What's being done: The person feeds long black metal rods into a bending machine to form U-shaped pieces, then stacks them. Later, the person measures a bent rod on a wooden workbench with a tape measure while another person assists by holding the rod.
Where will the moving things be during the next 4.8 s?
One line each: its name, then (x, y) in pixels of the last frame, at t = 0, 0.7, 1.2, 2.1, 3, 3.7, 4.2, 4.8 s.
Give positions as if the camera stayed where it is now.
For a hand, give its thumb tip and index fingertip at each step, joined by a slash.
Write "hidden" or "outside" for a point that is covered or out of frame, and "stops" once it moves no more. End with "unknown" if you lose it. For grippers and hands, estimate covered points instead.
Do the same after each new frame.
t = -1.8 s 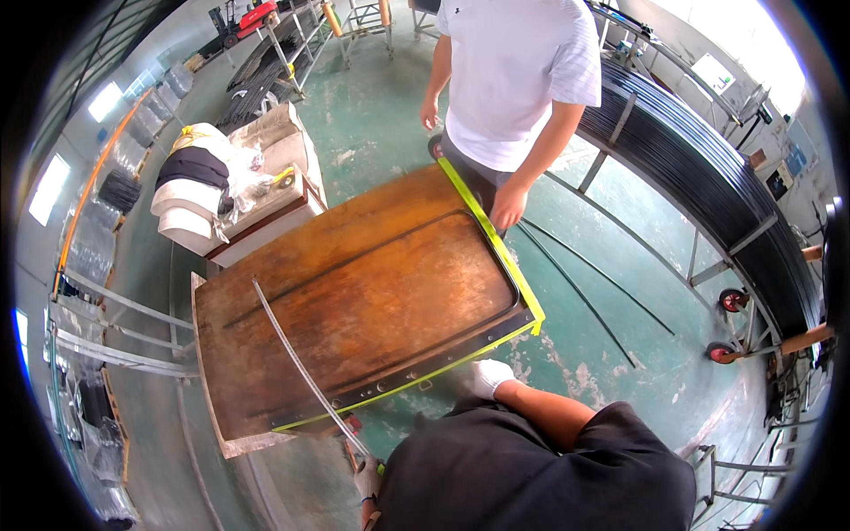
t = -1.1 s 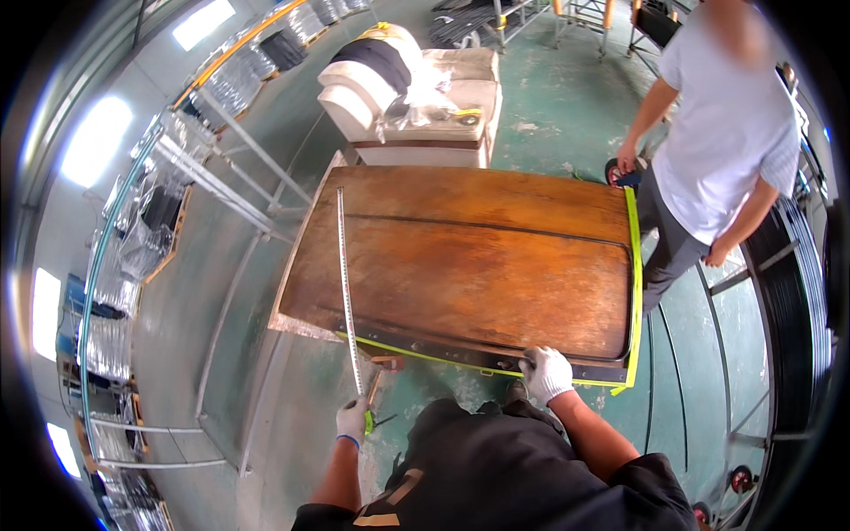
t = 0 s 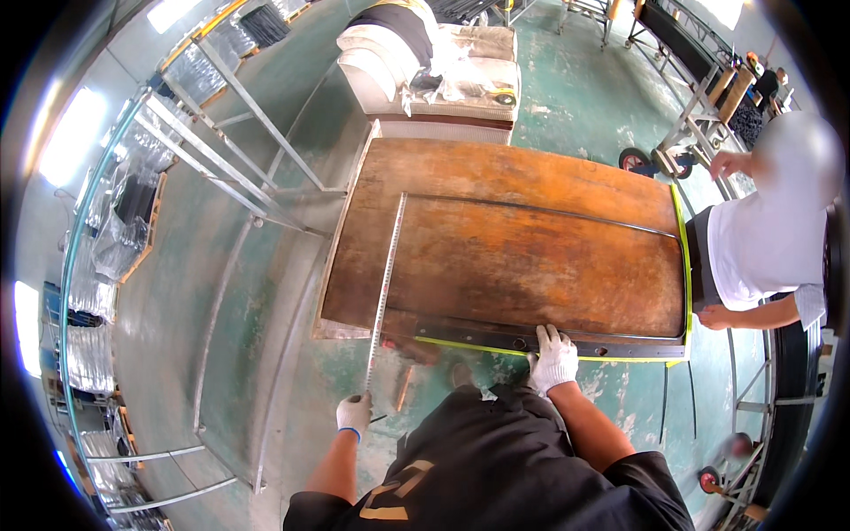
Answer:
green and silver tape measure: (367, 394) (370, 399) (365, 397) (362, 402) (364, 401) (363, 400) (339, 342) (342, 320)
left hand: (367, 394)/(368, 402) (369, 398)/(368, 405) (365, 396)/(364, 404) (361, 404)/(361, 412) (363, 402)/(362, 411) (362, 401)/(361, 411) (340, 345)/(339, 353) (353, 281)/(338, 280)

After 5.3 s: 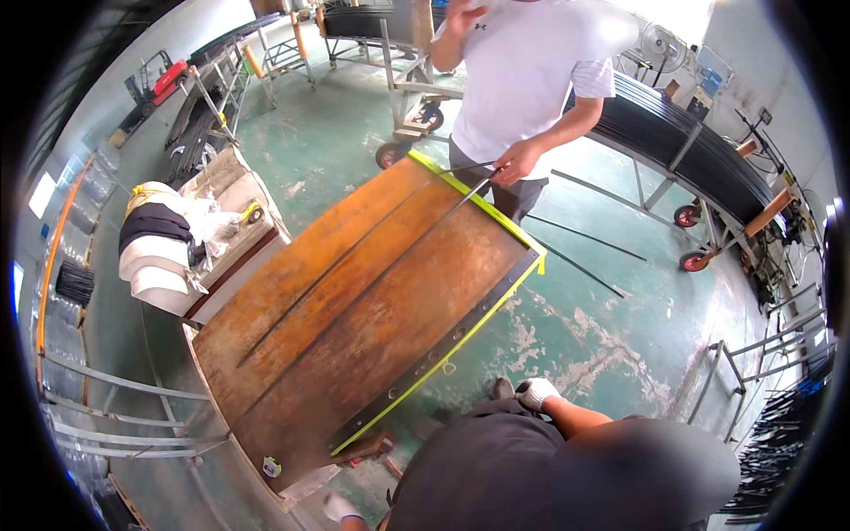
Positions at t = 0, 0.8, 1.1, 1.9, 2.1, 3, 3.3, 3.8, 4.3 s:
left hand: (330, 489)/(332, 490) (442, 476)/(444, 478) (462, 490)/(461, 490) outside outside outside outside outside outside
right hand: (516, 397)/(519, 393) (563, 388)/(564, 386) (577, 414)/(577, 411) (578, 464)/(579, 459) (585, 477)/(586, 474) (573, 516)/(573, 512) stops

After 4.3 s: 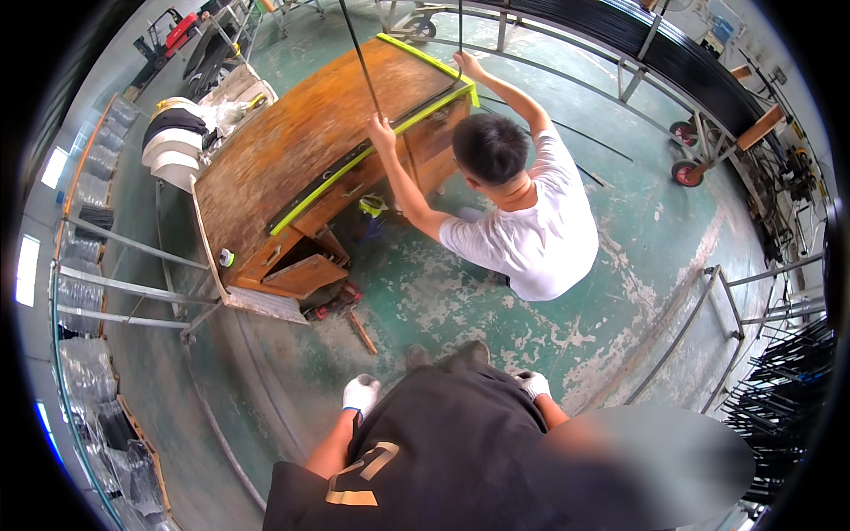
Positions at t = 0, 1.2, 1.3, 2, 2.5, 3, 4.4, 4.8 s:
left hand: (377, 383)/(375, 383) (379, 386)/(378, 386) (380, 386)/(379, 386) (381, 388)/(379, 387) (383, 386)/(381, 386) (308, 363)/(307, 361) (212, 287)/(228, 287) (272, 357)/(273, 358)
right hand: (513, 377)/(516, 377) (513, 378)/(516, 378) (514, 378)/(516, 378) (514, 378)/(517, 378) (515, 377)/(518, 377) (514, 377)/(516, 376) (396, 383)/(409, 385) (350, 350)/(361, 340)

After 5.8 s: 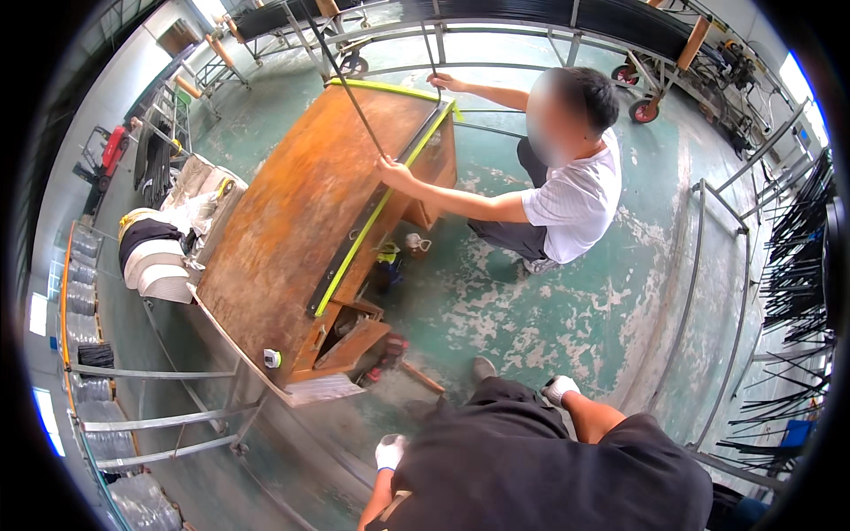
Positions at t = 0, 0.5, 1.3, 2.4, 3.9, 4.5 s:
left hand: (400, 436)/(400, 437) (402, 433)/(400, 432) (382, 433)/(383, 432) (378, 438)/(378, 438) (383, 437)/(383, 437) (412, 451)/(405, 447)
right hand: (542, 392)/(548, 388) (520, 371)/(523, 367) (512, 386)/(517, 382) (507, 390)/(512, 386) (512, 391)/(517, 388) (504, 409)/(507, 403)

